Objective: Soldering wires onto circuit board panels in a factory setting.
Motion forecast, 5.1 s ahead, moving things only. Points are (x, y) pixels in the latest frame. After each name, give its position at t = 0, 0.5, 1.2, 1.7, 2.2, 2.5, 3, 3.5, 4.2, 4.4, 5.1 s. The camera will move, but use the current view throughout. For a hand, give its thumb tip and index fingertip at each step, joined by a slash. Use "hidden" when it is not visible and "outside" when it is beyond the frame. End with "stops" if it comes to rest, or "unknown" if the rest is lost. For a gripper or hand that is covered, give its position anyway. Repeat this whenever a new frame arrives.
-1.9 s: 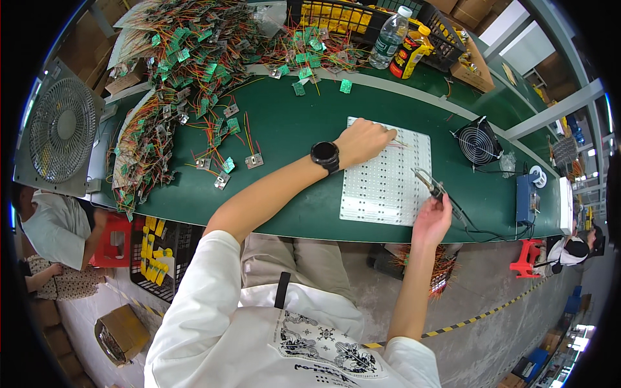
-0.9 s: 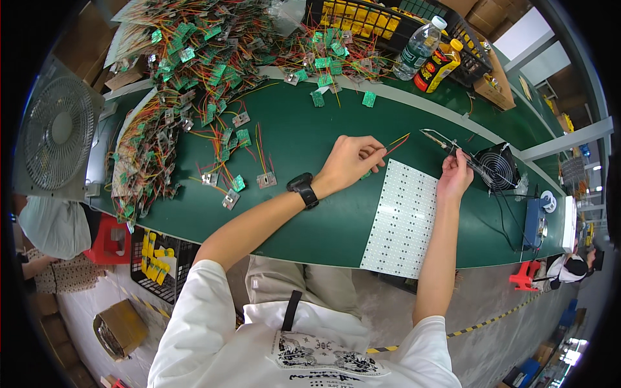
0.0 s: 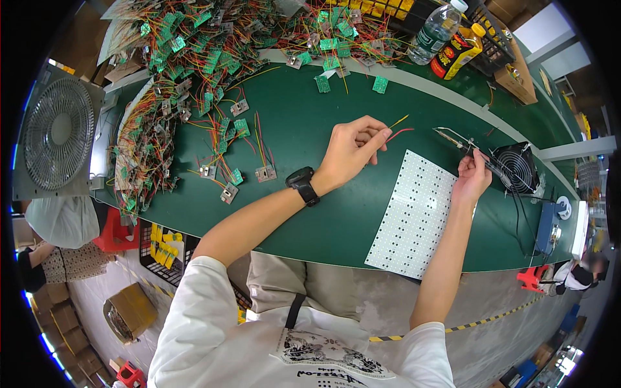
soldering iron: (472, 149) (467, 151) (468, 163) (478, 168) (468, 169) (468, 172) stops
small green circuit board with wires: (376, 145) hidden hidden (366, 134) stops
left hand: (385, 137)/(386, 136) (400, 147)/(395, 144) (395, 150)/(393, 147) (399, 158)/(404, 152) (409, 157)/(407, 153) (410, 159)/(406, 155) (410, 157)/(408, 155) (409, 156)/(406, 154) (410, 156)/(406, 153) (417, 156)/(415, 151) (410, 162)/(409, 158)
right hand: (478, 148)/(475, 149) (476, 150)/(474, 151) (475, 164)/(473, 162) (483, 169)/(480, 168) (475, 169)/(472, 165) (472, 173)/(470, 168) stops

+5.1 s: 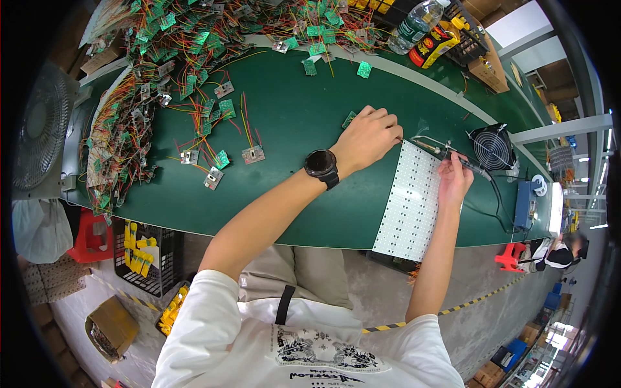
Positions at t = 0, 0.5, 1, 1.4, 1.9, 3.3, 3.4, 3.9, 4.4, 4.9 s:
small green circuit board with wires: (253, 154) (253, 154) (253, 154) (253, 154) (253, 154) (249, 170) (254, 173) (287, 187) (324, 191) hidden
left hand: (397, 142)/(395, 138) (396, 140)/(396, 137) (397, 138)/(395, 136) (396, 137)/(395, 135) (397, 138)/(396, 135) (244, 159)/(243, 145) (250, 163)/(250, 148) (284, 175)/(285, 157) (335, 170)/(332, 167) (391, 145)/(391, 141)

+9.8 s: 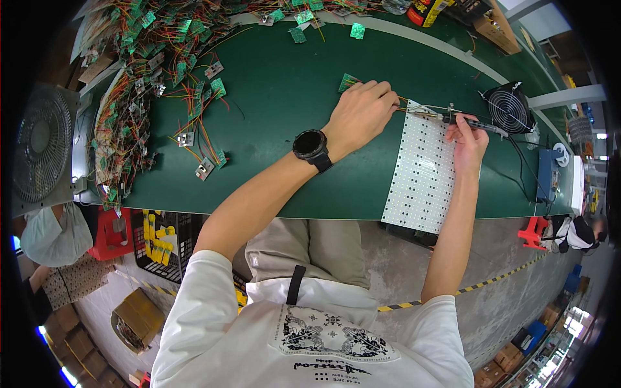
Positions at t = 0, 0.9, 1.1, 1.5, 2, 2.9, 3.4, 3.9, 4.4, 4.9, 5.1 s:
soldering iron: (455, 117) (458, 115) (459, 116) (458, 114) (457, 115) (455, 113) (456, 113) (455, 113) (456, 114) (468, 115) (460, 128)
small green circuit board with wires: (221, 158) (221, 158) (221, 158) (223, 155) (240, 138) (245, 160) (348, 163) (362, 122) hidden hidden hidden
left hand: (393, 106)/(391, 104) (387, 115)/(393, 101) (342, 142)/(339, 127) (217, 156)/(206, 165) (228, 137)/(215, 146) (245, 149)/(242, 142) (361, 150)/(358, 149) (386, 116)/(380, 113) (396, 118)/(392, 116) stops

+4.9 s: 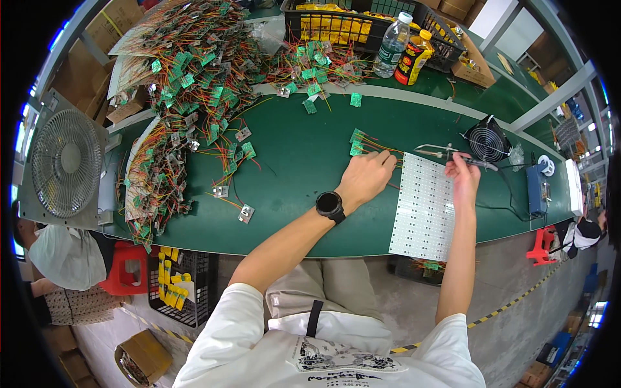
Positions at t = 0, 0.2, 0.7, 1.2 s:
soldering iron: (452, 156) (447, 168) stops
right hand: (456, 155)/(454, 153) (450, 166)/(448, 163) stops

